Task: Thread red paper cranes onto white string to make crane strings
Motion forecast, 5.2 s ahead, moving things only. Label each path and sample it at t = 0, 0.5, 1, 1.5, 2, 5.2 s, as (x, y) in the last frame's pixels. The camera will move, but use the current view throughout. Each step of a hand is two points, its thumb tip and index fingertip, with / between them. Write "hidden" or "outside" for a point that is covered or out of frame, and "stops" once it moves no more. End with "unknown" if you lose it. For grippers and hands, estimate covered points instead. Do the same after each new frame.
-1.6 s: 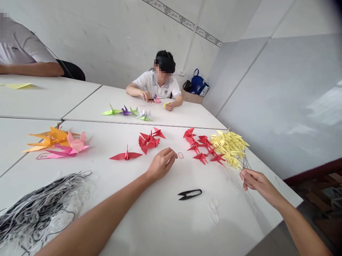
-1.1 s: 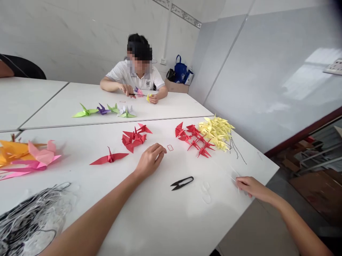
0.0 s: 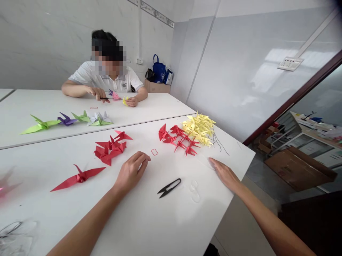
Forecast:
left hand: (146, 161)/(149, 162) (146, 161)/(149, 162) (146, 161)/(149, 162) (146, 161)/(149, 163) (147, 162)/(149, 164) (214, 199)/(213, 202)
right hand: (217, 167)/(211, 159) (230, 162)/(225, 155) (217, 158)/(216, 160) (219, 146)/(214, 141) (223, 156)/(216, 151) unknown

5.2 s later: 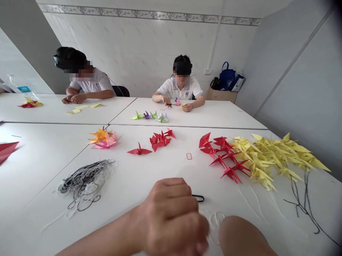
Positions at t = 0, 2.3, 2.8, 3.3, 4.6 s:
left hand: (201, 232)/(203, 237) (117, 163)/(120, 163) (96, 166)/(102, 163) (89, 169)/(95, 162) (101, 174)/(104, 165)

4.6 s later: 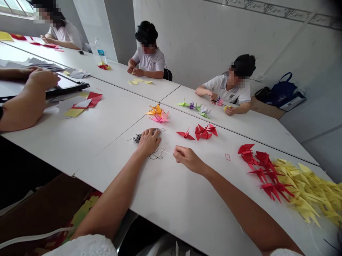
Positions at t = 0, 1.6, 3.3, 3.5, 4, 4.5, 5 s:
length of white string: (167, 151) outside hidden (224, 145) (222, 145) (225, 143) (219, 144)
left hand: (160, 137)/(161, 132) (160, 137)/(164, 135) (215, 143)/(218, 139) (216, 144)/(220, 137) (216, 142)/(217, 141) (217, 140)/(213, 144) (217, 144)/(215, 147)
right hand: (174, 152)/(179, 158) outside unknown

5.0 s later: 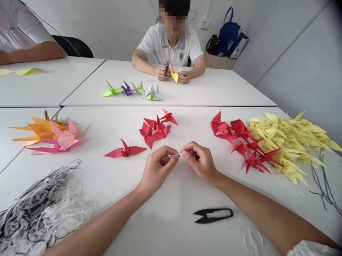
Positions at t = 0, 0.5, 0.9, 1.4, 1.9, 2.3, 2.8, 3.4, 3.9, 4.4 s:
length of white string: (181, 154) (187, 154) (187, 157) (187, 159) (181, 155) (180, 154) (179, 154) stops
black thread snips: (213, 215) (213, 215) (212, 215) (200, 171) (190, 153) (188, 154) (185, 160) (185, 159) stops
left hand: (178, 155)/(177, 160) (175, 154)/(175, 158) (177, 157)/(177, 162) (178, 159)/(179, 164) (175, 152)/(174, 159) (173, 150)/(174, 157) (173, 149)/(175, 157) (172, 149)/(174, 157) (172, 156)/(175, 163) (172, 155)/(175, 162)
right hand: (183, 153)/(183, 156) (200, 148)/(194, 149) (215, 228)/(211, 214) (201, 179)/(196, 175) (187, 155)/(185, 154) (185, 159)/(185, 158) (182, 165)/(184, 162) (181, 165)/(183, 162) (182, 163)/(183, 161) (183, 162)/(183, 161)

